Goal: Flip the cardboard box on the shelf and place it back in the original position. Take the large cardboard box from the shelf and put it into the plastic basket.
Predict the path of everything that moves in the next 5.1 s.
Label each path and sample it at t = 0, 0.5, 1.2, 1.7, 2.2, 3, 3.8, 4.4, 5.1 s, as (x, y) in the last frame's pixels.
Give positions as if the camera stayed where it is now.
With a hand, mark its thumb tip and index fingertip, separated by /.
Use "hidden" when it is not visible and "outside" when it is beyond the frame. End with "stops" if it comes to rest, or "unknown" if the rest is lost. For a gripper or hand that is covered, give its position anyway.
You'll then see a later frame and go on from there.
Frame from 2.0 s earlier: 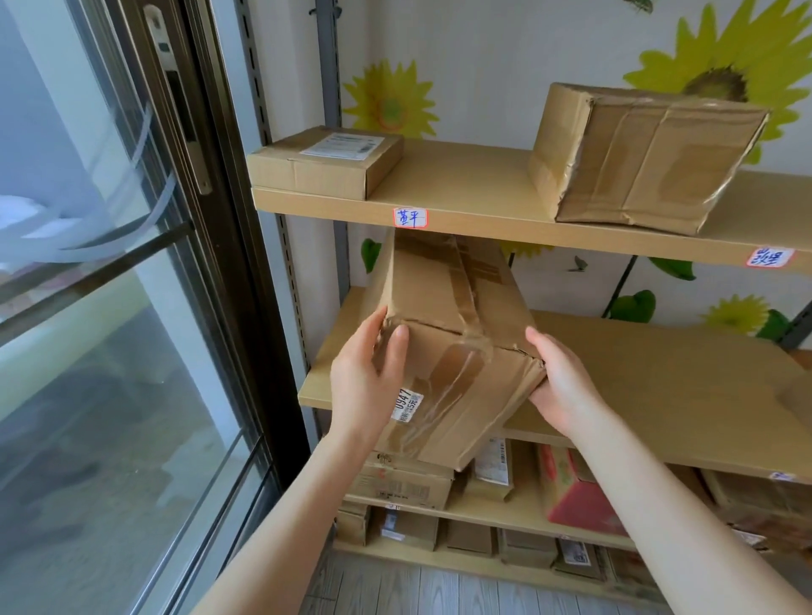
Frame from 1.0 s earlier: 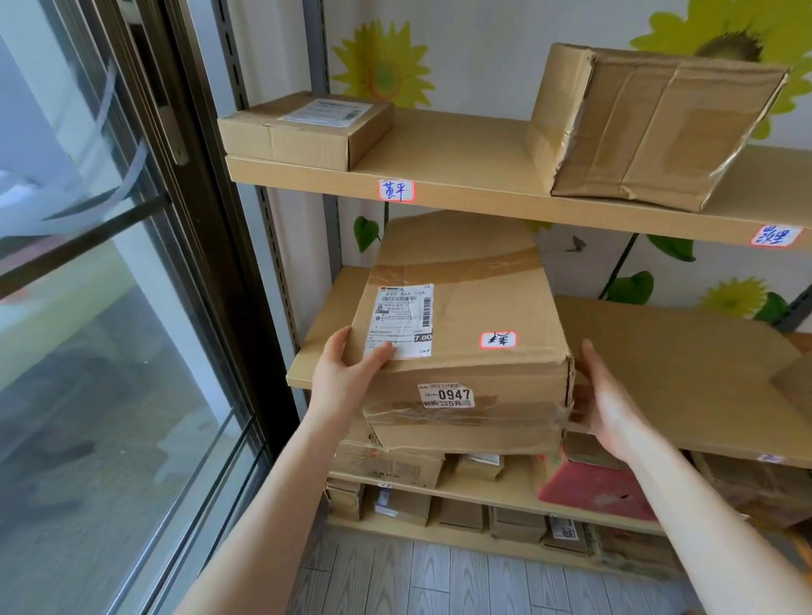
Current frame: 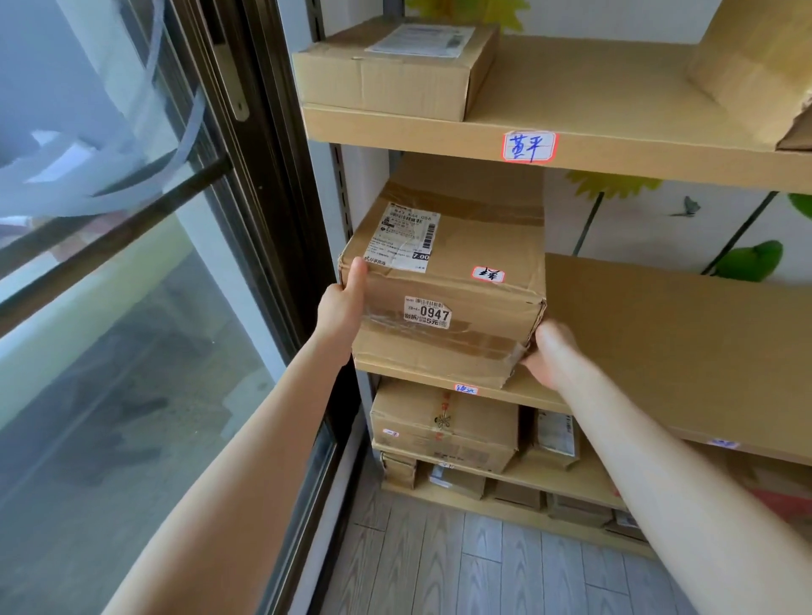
large cardboard box with black printed diagrams: (444, 425) (444, 425) (455, 420) (420, 438) (427, 453) (473, 481) (466, 501) (462, 505) outside
left hand: (361, 258)/(369, 287) (356, 392)/(361, 410) (396, 436)/(382, 445) (426, 509)/(400, 497) (386, 492)/(361, 491) (444, 570)/(450, 562) (470, 595)/(448, 564) (380, 563)/(366, 595) outside
right hand: (528, 312)/(513, 306) (529, 425)/(520, 426) (514, 458)/(535, 453) (494, 547)/(486, 538) (427, 473)/(444, 449) (555, 561)/(527, 553) (569, 597)/(548, 598) (573, 564)/(554, 558) outside

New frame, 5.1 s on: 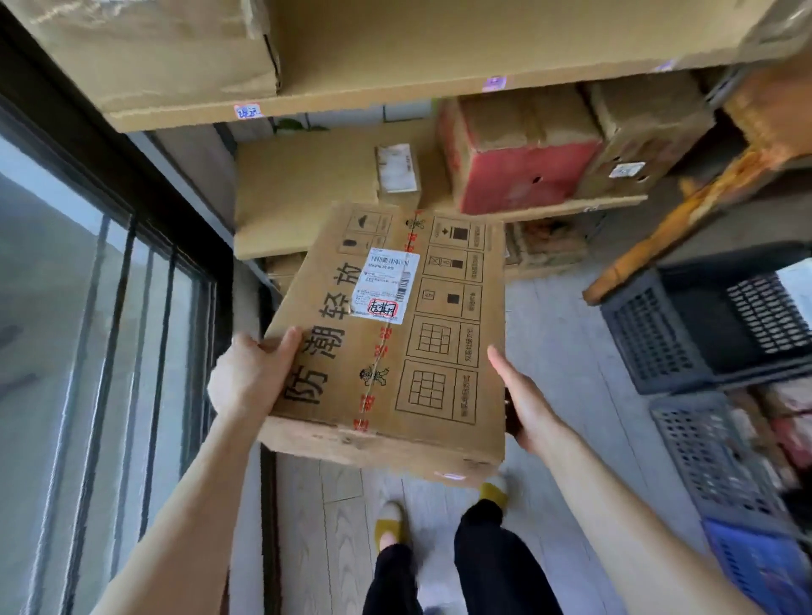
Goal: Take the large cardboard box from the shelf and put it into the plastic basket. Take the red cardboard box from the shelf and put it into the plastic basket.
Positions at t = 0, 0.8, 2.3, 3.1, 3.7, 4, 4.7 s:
large cardboard box with black printed diagrams: (393, 336) outside (743, 311) (730, 312) stops
left hand: (296, 325)/(258, 347) (810, 246)/(763, 244) (736, 287)/(719, 283) (673, 226)/(658, 236) (401, 226)/(393, 231) (381, 190)/(362, 199) (383, 192)/(380, 198)
right hand: (485, 346)/(464, 370) outside (779, 335)/(782, 342) (750, 206)/(737, 229) (471, 206)/(472, 215) (423, 187)/(429, 196) (410, 188)/(417, 187)

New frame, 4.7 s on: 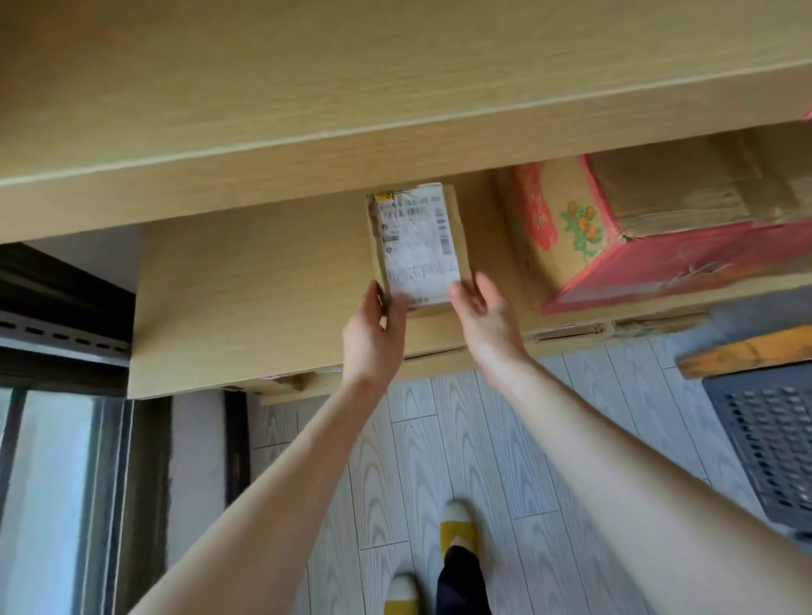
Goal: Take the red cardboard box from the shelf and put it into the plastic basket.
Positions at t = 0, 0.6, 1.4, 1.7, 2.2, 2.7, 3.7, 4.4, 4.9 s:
red and brown cardboard box: (672, 222) (672, 222) (698, 291) (682, 348) (794, 360) outside (743, 446) outside outside
left hand: (396, 293)/(390, 294) (611, 213)/(526, 222) (636, 447)/(634, 433) outside/(796, 582) outside/(773, 491) outside (674, 585)/(611, 613) outside outside
right hand: (449, 283)/(459, 270) outside outside outside outside outside outside outside outside

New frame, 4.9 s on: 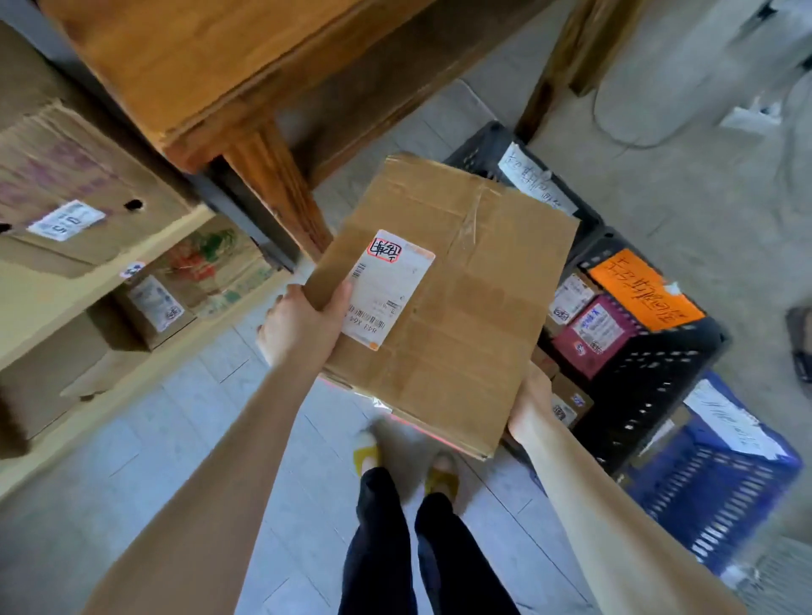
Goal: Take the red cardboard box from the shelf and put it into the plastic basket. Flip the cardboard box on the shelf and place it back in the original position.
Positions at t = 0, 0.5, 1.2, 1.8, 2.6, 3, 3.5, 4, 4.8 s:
red and brown cardboard box: (438, 304) (480, 242) (458, 250) stops
cardboard box with purple print and holes: (76, 178) (76, 178) (76, 178) (76, 178) (52, 165) outside outside outside outside
left hand: (346, 278)/(308, 295) (427, 223)/(407, 212) (394, 248)/(373, 242) outside outside outside outside outside outside
right hand: (510, 353)/(492, 357) (523, 285)/(504, 292) (483, 260)/(488, 261) outside/(70, 363) outside/(70, 119) outside/(1, 276) outside outside/(35, 317) (15, 261)/(38, 276)

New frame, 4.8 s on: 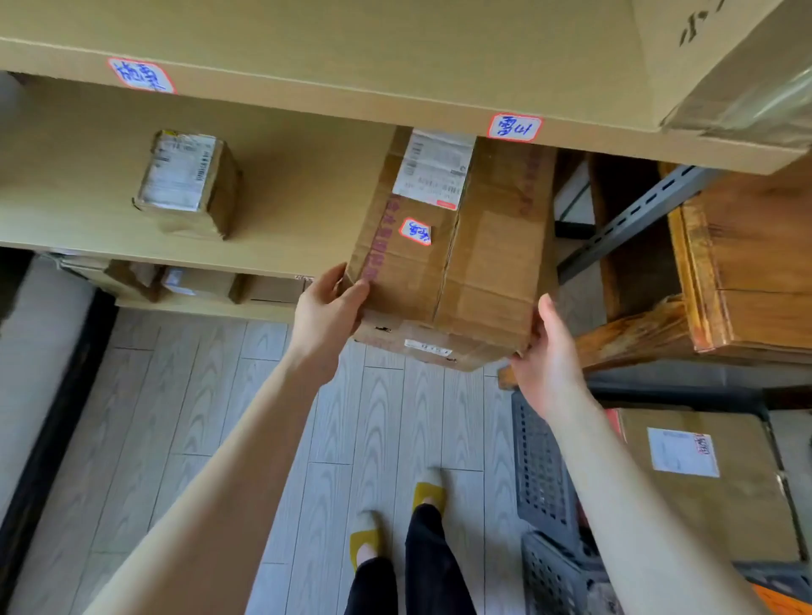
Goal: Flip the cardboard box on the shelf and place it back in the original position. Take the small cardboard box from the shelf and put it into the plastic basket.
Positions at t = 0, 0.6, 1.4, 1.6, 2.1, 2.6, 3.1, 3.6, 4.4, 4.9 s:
cardboard box with purple print and holes: (454, 247) (548, 219) (503, 283) stops
cardboard box with green and red print: (465, 311) (465, 311) (465, 311) (460, 303) (456, 307) (437, 310) (461, 312) (462, 309) (468, 299) (468, 299)
left hand: (363, 283)/(375, 275) (491, 187)/(493, 197) (417, 313)/(418, 322) (427, 305)/(422, 317) (427, 310)/(417, 306) (421, 309)/(422, 308) (432, 328)/(423, 316) (423, 326)/(422, 327) (400, 314)/(397, 304) (368, 310)/(367, 311)
right hand: (531, 298)/(506, 300) (608, 214)/(615, 236) (500, 332)/(499, 344) (491, 323)/(491, 336) (489, 336)/(489, 339) (442, 329)/(438, 319) (490, 327)/(482, 322) (507, 338)/(506, 333) (495, 332)/(499, 324) (399, 319)/(402, 315)

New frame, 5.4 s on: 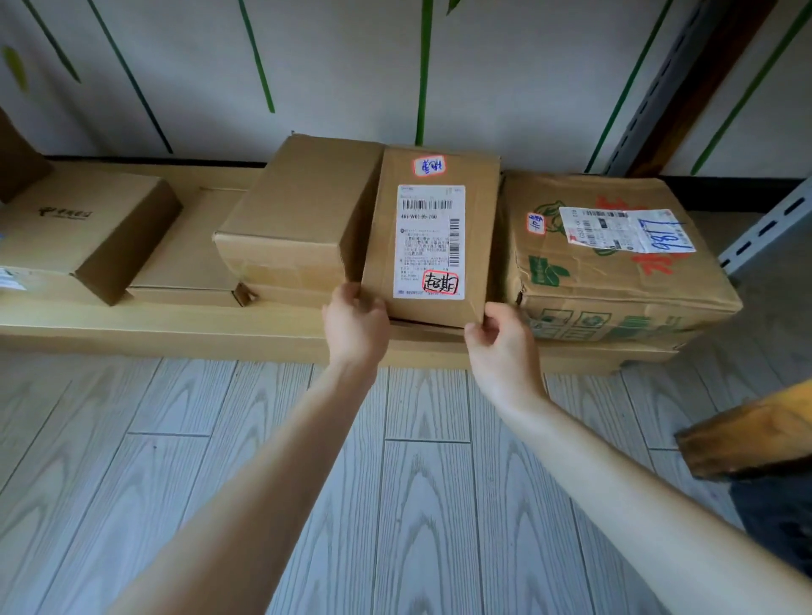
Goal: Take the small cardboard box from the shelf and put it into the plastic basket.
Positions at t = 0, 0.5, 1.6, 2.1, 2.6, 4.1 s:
small flat cardboard box with white label: (431, 238) (494, 263) hidden hidden hidden hidden
left hand: (368, 299)/(363, 285) (407, 362)/(388, 345) unknown
right hand: (470, 320)/(470, 314) (630, 330)/(625, 339) unknown

